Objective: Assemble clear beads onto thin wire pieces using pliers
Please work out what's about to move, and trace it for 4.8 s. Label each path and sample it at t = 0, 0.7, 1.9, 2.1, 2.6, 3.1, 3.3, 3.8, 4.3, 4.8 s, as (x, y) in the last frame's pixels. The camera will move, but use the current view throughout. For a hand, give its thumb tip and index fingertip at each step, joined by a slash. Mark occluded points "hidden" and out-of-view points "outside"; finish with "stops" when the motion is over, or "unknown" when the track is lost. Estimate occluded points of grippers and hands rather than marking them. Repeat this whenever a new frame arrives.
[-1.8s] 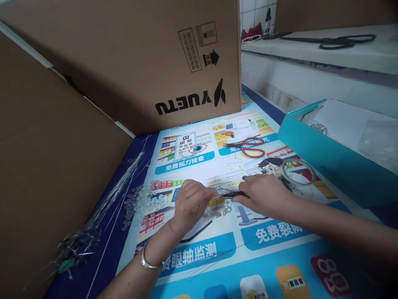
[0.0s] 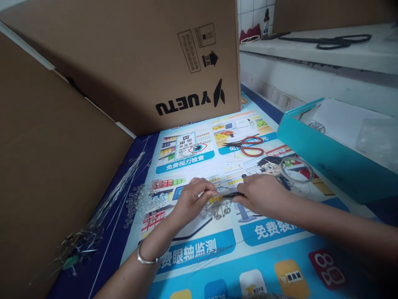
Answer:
black needle-nose pliers: (236, 195) (236, 197) (236, 188) (237, 187) (237, 185) (236, 185) (235, 185) (236, 185) (237, 188) (236, 189)
wire piece with clear beads: (218, 206) (216, 207) (218, 198) (217, 196) (219, 191) (218, 190) (217, 189) (217, 188) (217, 190) (220, 197)
left hand: (216, 192)/(215, 194) (214, 195)/(214, 195) (210, 193)/(214, 193) (209, 193)/(215, 193) (211, 199)/(221, 198) (215, 205)/(223, 203) (215, 203)/(222, 202) (214, 203)/(222, 202) (214, 199)/(220, 198) (216, 193)/(218, 189)
right hand: (235, 198)/(243, 193) (235, 199)/(244, 195) (238, 191)/(245, 185) (239, 190)/(246, 184) (247, 185)/(245, 182) (246, 186)/(243, 181) (245, 186)/(241, 180) (246, 186)/(242, 183) (246, 187)/(243, 184) (244, 189)/(243, 186)

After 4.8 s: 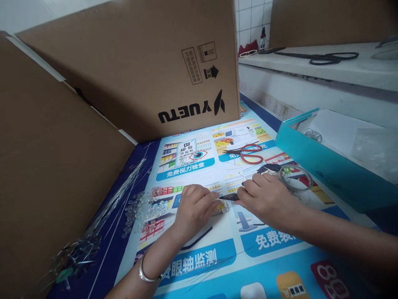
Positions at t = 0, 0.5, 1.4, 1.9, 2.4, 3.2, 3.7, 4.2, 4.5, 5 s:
wire piece with clear beads: (220, 205) (221, 211) (221, 210) (220, 213) (221, 219) (219, 220) (220, 218) (220, 211) (219, 211) (217, 217)
left hand: (216, 202)/(218, 197) (217, 202)/(220, 199) (217, 204)/(216, 203) (215, 205)/(217, 205) (217, 206)/(220, 205) (217, 203)/(219, 205) (218, 205)/(219, 206) (211, 202)/(214, 204) stops
right hand: (243, 197)/(243, 194) (240, 198)/(245, 194) (238, 200)/(243, 195) (239, 200)/(243, 197) (238, 205)/(243, 201) (237, 205)/(245, 202) (238, 204)/(246, 204) (238, 195)/(242, 195) (237, 196)/(241, 195) (237, 205)/(238, 199)

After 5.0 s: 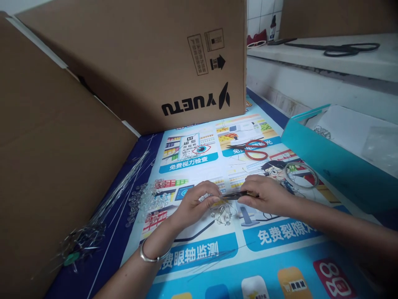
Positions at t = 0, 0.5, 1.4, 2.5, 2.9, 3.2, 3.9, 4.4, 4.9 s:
black needle-nose pliers: (240, 194) (240, 198) (246, 194) (241, 188) (238, 195) (239, 190) (229, 193) (235, 186) (232, 190)
wire piece with clear beads: (221, 211) (220, 215) (200, 204) (202, 213) (206, 217) (202, 220) (202, 223) (206, 213) (211, 211)
left hand: (217, 198)/(220, 199) (219, 199)/(221, 200) (202, 187)/(203, 190) (209, 192)/(211, 196) (214, 193)/(215, 200) (213, 195)/(212, 203) (212, 197)/(211, 203) (209, 199)/(210, 195) (211, 193)/(212, 192)
right hand: (241, 200)/(242, 194) (240, 203)/(243, 198) (245, 196)/(253, 193) (241, 192)/(249, 187) (237, 199)/(245, 195) (240, 194)/(246, 189) (228, 196)/(239, 191) (235, 189)/(242, 190) (231, 194)/(237, 193)

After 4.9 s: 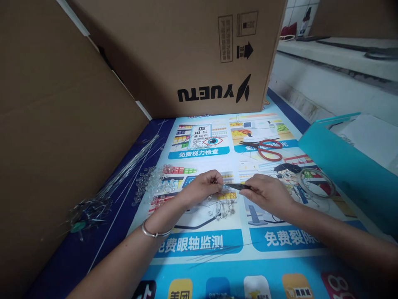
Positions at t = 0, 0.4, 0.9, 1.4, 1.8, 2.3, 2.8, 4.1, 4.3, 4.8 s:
left hand: (222, 187)/(223, 186) (223, 183)/(225, 185) (214, 188)/(218, 186) (214, 189)/(216, 191) (222, 189)/(223, 191) (223, 188)/(222, 190) (223, 199)/(224, 193) (225, 184)/(222, 189) (225, 189)/(222, 195) (223, 191)/(221, 194)

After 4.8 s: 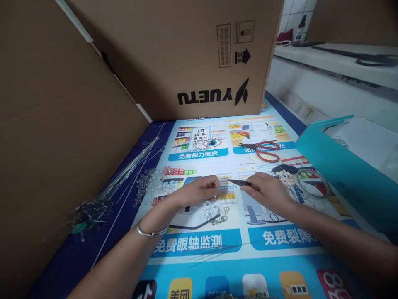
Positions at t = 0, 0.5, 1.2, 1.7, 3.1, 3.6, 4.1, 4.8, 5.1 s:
black needle-nose pliers: (245, 184) (254, 180) (240, 195) (241, 193) (249, 200) hidden hidden hidden hidden
wire piece with clear beads: (217, 210) (222, 211) (229, 213) (227, 211) (218, 210) (225, 214) stops
left hand: (222, 191)/(220, 194) (221, 199)/(222, 192) (225, 202)/(226, 194) (228, 196)/(227, 196) (217, 188)/(216, 192) (222, 196)/(223, 198) stops
right hand: (245, 186)/(249, 185) (252, 183)/(259, 182) (239, 199)/(249, 199) (240, 196)/(251, 198) (248, 204)/(256, 199) (237, 204)/(243, 210) (240, 202)/(247, 212) (240, 203)/(247, 213) (238, 204)/(244, 211)

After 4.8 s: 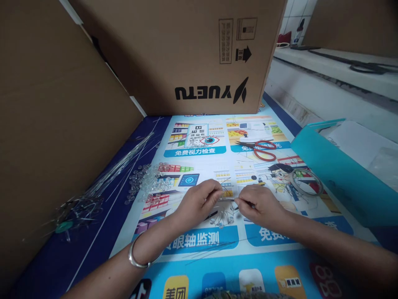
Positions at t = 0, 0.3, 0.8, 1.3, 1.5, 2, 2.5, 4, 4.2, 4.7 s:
wire piece with clear beads: (223, 212) (223, 212) (225, 213) (225, 212) (224, 211) (225, 210) (222, 212) (208, 207) (210, 208) (216, 206)
left hand: (221, 192)/(221, 194) (221, 194)/(222, 195) (222, 195)/(222, 196) (221, 194)/(222, 195) (221, 195)/(223, 197) (220, 198)/(224, 198) (220, 194)/(221, 196) (210, 188)/(211, 190) (211, 189)/(212, 191) (213, 186)/(214, 190)
right hand: (238, 200)/(246, 210) (237, 201)/(242, 208) (238, 201)/(245, 209) (239, 201)/(245, 208) (239, 205)/(245, 211) (239, 213)/(244, 214) (239, 196)/(239, 198) (236, 189)/(236, 189) (238, 185)/(236, 186) (228, 186)/(221, 188)

